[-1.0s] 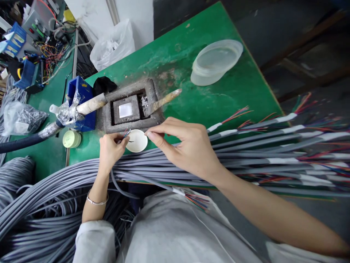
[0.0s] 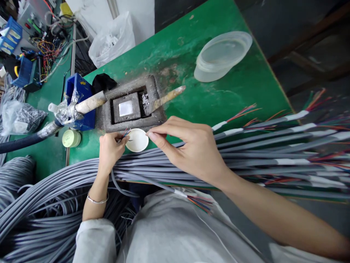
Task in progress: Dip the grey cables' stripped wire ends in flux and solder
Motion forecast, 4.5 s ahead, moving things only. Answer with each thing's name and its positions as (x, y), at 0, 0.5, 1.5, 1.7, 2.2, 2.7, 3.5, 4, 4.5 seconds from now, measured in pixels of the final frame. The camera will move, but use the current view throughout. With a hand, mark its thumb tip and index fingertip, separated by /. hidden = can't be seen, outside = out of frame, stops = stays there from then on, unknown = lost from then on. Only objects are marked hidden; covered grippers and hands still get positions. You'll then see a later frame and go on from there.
grey cable with stripped coloured wire ends: (113, 174) (113, 148) (112, 149) (109, 154) (118, 171) (124, 174) (123, 183) (124, 183) (117, 175)
left hand: (127, 137)/(126, 141) (121, 107)/(119, 115) (122, 107)/(120, 117) (119, 111)/(115, 124) (130, 132)/(123, 148) (142, 140)/(132, 153) (141, 154)/(139, 157) (136, 150)/(134, 154) (131, 142)/(130, 145)
right hand: (151, 134)/(145, 140) (157, 129)/(151, 137) (158, 128)/(153, 135) (154, 133)/(151, 138) (145, 141)/(143, 144) (143, 144)/(141, 147) (141, 149)/(138, 153) (140, 157)/(139, 151) (150, 135)/(149, 141)

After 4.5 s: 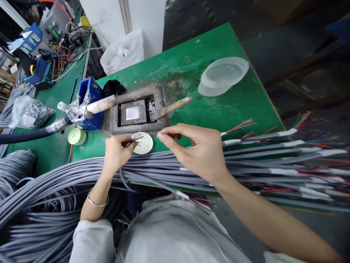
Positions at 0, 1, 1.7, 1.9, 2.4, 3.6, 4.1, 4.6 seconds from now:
grey cable with stripped coloured wire ends: (121, 172) (117, 148) (120, 148) (120, 149) (119, 152) (161, 189) (186, 204) (132, 205)
left hand: (137, 142)/(136, 146) (126, 116)/(128, 117) (126, 113)/(128, 109) (126, 113)/(129, 110) (135, 117)/(128, 126) (170, 197)/(170, 191) (254, 236)/(251, 235) (147, 193)/(145, 184)
right hand: (159, 135)/(158, 140) (167, 131)/(163, 138) (170, 129)/(167, 135) (170, 129)/(168, 135) (166, 131)/(164, 137) (299, 210)/(289, 207) (337, 236)/(321, 234) (151, 198)/(144, 182)

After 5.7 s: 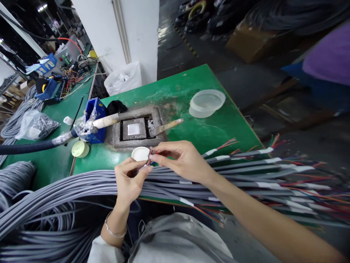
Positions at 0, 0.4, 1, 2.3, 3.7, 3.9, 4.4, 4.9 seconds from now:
grey cable with stripped coloured wire ends: (139, 172) (133, 171) (132, 171) (137, 170) (140, 173) (140, 182) (143, 195) (140, 182)
left hand: (153, 166)/(152, 162) (147, 162)/(146, 158) (145, 162)/(144, 159) (149, 162)/(145, 159) (149, 164)/(148, 159) (148, 163)/(148, 152) (151, 167)/(147, 158) (151, 168)/(151, 164)
right hand: (149, 156)/(148, 160) (151, 157)/(147, 161) (150, 159)/(148, 164) (152, 156)/(150, 164) (149, 157)/(153, 165) (148, 158)/(153, 168) (151, 158)/(149, 163) (150, 157)/(150, 162)

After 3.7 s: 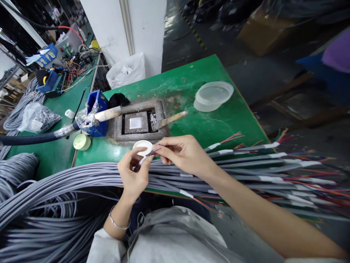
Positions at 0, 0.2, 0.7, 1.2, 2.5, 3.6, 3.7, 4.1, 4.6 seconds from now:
grey cable with stripped coloured wire ends: (141, 164) (141, 173) (143, 185) (141, 173) (141, 171) (144, 184) (144, 184) (144, 184) (141, 189)
left hand: (150, 156)/(149, 151) (149, 154)/(149, 144) (152, 158)/(149, 149) (152, 159)/(152, 155) (148, 160)/(148, 151) (151, 158)/(151, 155) (151, 158)/(151, 155) (146, 156)/(147, 156) (144, 159)/(145, 160)
right hand: (150, 148)/(154, 157) (149, 149)/(154, 159) (152, 149)/(150, 154) (151, 149)/(151, 154) (149, 149)/(154, 157) (147, 154)/(150, 158) (148, 154)/(150, 158) (149, 156)/(149, 159) (148, 157)/(144, 156)

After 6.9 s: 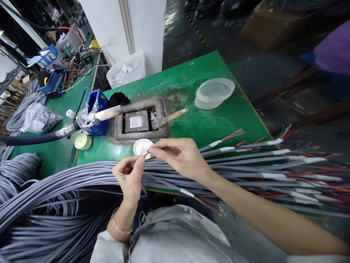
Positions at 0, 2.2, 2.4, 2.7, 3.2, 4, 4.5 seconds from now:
grey cable with stripped coloured wire ends: (142, 186) (114, 176) (115, 175) (115, 172) (116, 171) (119, 147) (120, 146)
left hand: (142, 156)/(144, 161) (137, 151)/(137, 153) (138, 150)/(138, 152) (139, 149)/(138, 151) (138, 148)/(140, 151) (136, 117)/(137, 120) (137, 119)/(139, 121)

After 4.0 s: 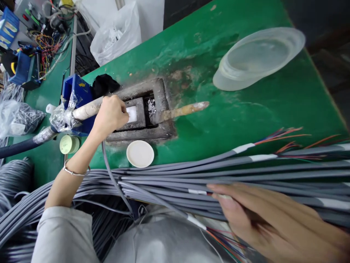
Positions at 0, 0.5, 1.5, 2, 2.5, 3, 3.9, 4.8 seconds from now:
grey cable with stripped coloured wire ends: (106, 157) (107, 155) (106, 177) (117, 250) outside outside (132, 223) (135, 218)
left hand: (123, 115)/(125, 117) (125, 115)/(129, 119) (133, 129)/(129, 135) (131, 215)/(129, 201) outside/(103, 248) (111, 244)/(118, 227) (132, 197)/(126, 175) (135, 181)/(140, 169)

